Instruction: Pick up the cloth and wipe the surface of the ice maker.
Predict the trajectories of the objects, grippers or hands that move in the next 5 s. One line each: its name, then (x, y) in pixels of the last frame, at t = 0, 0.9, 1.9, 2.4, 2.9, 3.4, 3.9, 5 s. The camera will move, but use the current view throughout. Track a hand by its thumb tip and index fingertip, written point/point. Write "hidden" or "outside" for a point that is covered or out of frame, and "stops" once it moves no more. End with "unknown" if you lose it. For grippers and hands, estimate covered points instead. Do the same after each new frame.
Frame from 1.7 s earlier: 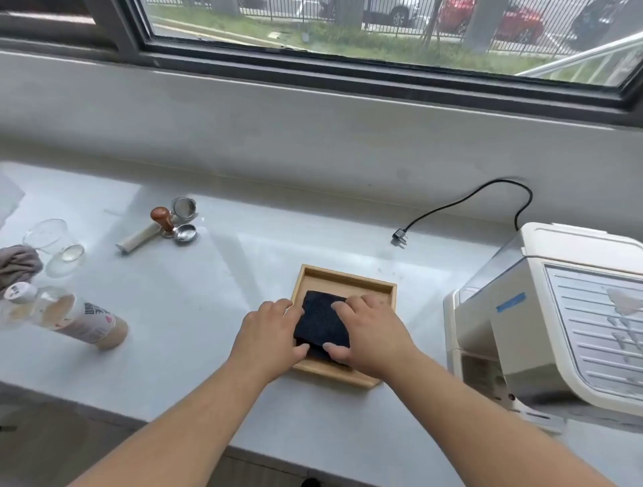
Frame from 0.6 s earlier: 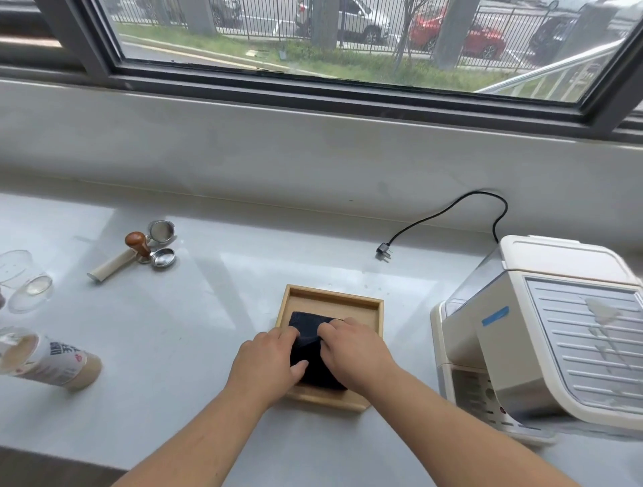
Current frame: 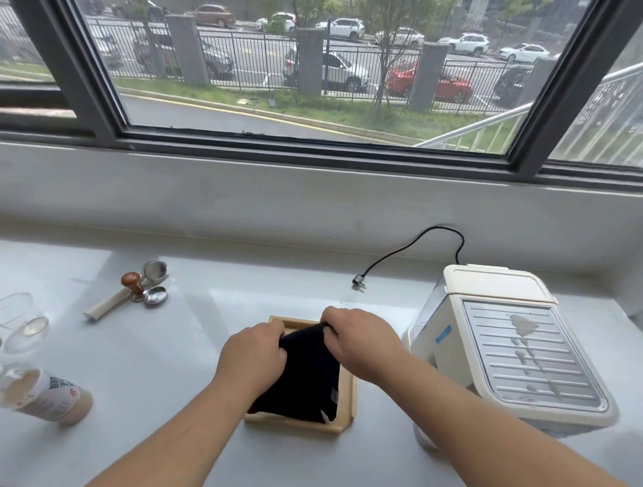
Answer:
dark navy cloth: (301, 377) (380, 263) (554, 258) (541, 278) (495, 278) (487, 279) (493, 287) (548, 386)
left hand: (274, 346)/(277, 343) (331, 212)/(322, 220) (576, 191)/(563, 182) (506, 318)/(480, 268) (487, 300)/(473, 274) (495, 305)/(480, 263) (481, 304)/(491, 271) (493, 304)/(472, 278)
right hand: (328, 323)/(331, 328) (467, 203)/(462, 211) (586, 199)/(596, 200) (565, 246)/(554, 236) (513, 275)/(501, 262) (502, 274)/(492, 259) (510, 291)/(499, 281) (574, 399)/(562, 391)

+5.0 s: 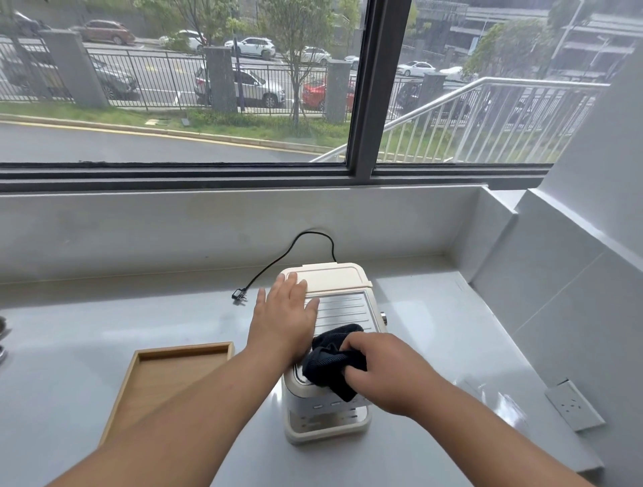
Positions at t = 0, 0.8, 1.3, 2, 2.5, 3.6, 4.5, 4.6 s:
dark navy cloth: (332, 362) (315, 277) (314, 290) (344, 355) (357, 309) (359, 292) (379, 373) (375, 377)
left hand: (313, 297)/(301, 277) (330, 298)/(307, 262) (321, 291)/(305, 265) (343, 300)/(312, 292) (338, 308)/(330, 282) (345, 309)/(331, 283) stops
right hand: (351, 367)/(347, 362) (320, 278)/(317, 270) (313, 315)/(307, 312) (359, 370)/(371, 364) (372, 313)/(366, 310) (372, 284)/(370, 283) (394, 367)/(390, 360) (390, 375)/(388, 364)

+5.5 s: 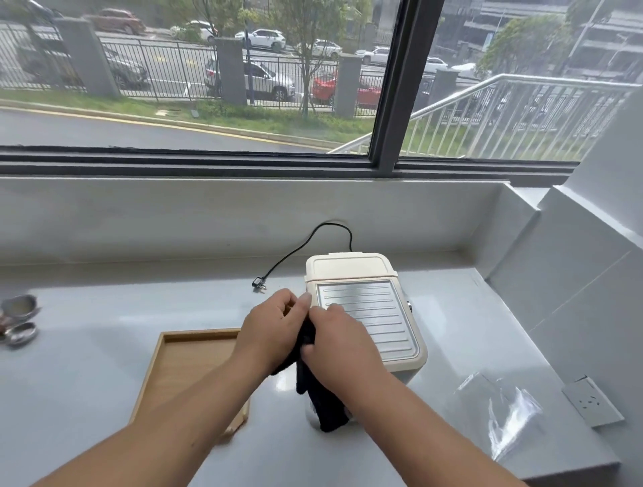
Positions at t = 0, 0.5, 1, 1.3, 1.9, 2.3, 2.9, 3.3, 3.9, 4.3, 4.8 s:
dark navy cloth: (309, 374) (312, 333) (312, 303) (302, 290) (294, 302) (296, 332) (300, 396) (324, 422) (375, 413) (393, 404) (393, 393)
left hand: (304, 295)/(298, 315) (317, 309)/(302, 294) (305, 296)/(305, 283) (292, 284)/(297, 275) (288, 302)/(286, 294) (294, 336)/(290, 324) (305, 395)/(298, 390) (323, 423)/(309, 411) (369, 411)/(366, 417) (402, 418)/(400, 425) (498, 413)/(489, 404)
right hand: (307, 337)/(309, 327) (318, 316)/(307, 291) (345, 319)/(341, 299) (344, 321)/(341, 301) (345, 322)/(341, 301) (346, 321)/(342, 301) (346, 321)/(343, 300) (353, 322)/(347, 303) (402, 437)/(389, 423) (399, 429)/(390, 399) unknown

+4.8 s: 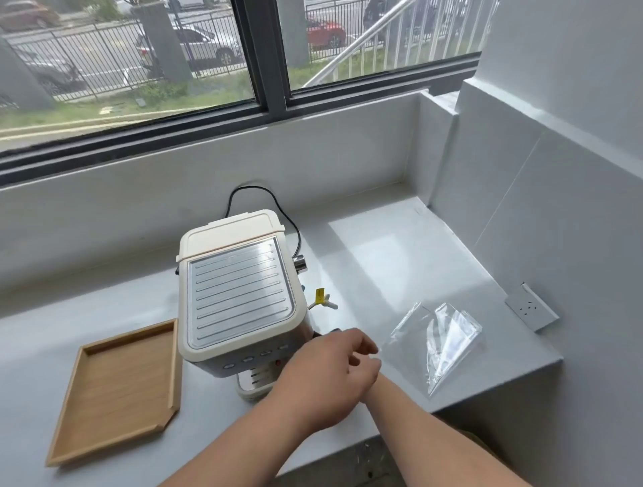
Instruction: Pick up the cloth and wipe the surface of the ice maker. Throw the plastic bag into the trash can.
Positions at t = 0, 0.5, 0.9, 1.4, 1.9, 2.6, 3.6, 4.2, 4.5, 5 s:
dark navy cloth: (319, 351) (319, 342) (323, 332) (310, 292) (307, 255) (294, 212) (279, 285) (255, 279) stops
left hand: (376, 357)/(375, 347) (280, 281)/(258, 250) (280, 282)/(259, 247) (280, 282)/(258, 246) (281, 281)/(257, 245) (278, 280)/(259, 248) (225, 260)/(238, 261) (360, 304)/(354, 244) (414, 332)/(408, 274) (440, 363)/(427, 316)

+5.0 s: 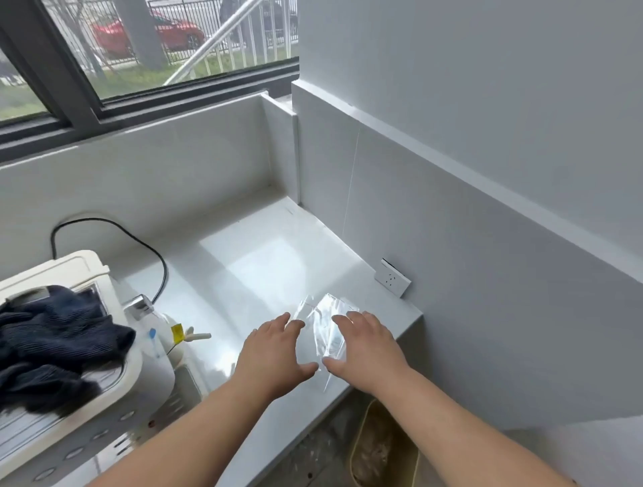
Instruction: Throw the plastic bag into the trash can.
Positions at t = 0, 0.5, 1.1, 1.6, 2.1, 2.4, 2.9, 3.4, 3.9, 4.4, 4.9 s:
clear plastic bag: (320, 331) (320, 331) (314, 333) (327, 321) (359, 318) (399, 335) (413, 384) (411, 400) (399, 411) (375, 421) (374, 427)
left hand: (319, 360)/(302, 317) (338, 368)/(320, 332) (341, 373)/(322, 342) (331, 355)/(325, 362) (349, 382)/(356, 373) (392, 407)/(390, 391) (423, 484)/(409, 399) (400, 417)/(392, 358) (378, 402)/(381, 360) (374, 392)/(376, 348) (375, 394)/(377, 349)
right hand: (324, 356)/(336, 315) (332, 351)/(340, 326) (333, 343)/(334, 327) (342, 346)/(338, 318) (356, 377)/(352, 330) (389, 397)/(397, 352) (424, 462)/(431, 417) (427, 450)/(431, 411) (412, 445)/(415, 412) (385, 448)/(387, 424) (376, 441)/(381, 427)

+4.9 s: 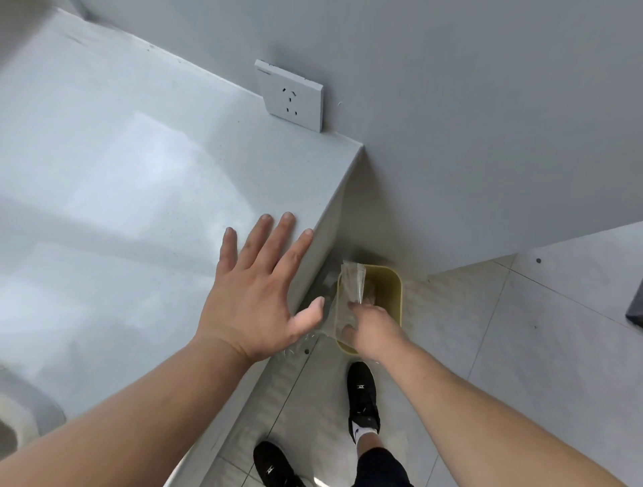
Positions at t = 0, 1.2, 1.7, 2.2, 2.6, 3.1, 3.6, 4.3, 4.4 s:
clear plastic bag: (347, 301) (354, 305) (354, 305) (356, 304) (360, 309) stops
left hand: (317, 295)/(302, 230) (315, 295)/(300, 231) (315, 294)/(300, 232) (314, 296)/(300, 232) (315, 295)/(301, 231) (316, 295)/(301, 232) (335, 289)/(308, 223) (243, 295)/(194, 174) (195, 300)/(142, 159)
right hand: (347, 327)/(351, 306) (353, 327)/(357, 313) (355, 325)/(361, 313) (352, 319)/(356, 312) (359, 317)/(363, 310) (375, 333)/(378, 305) (388, 306)/(388, 272) (326, 228)/(346, 141) (293, 206)/(322, 101)

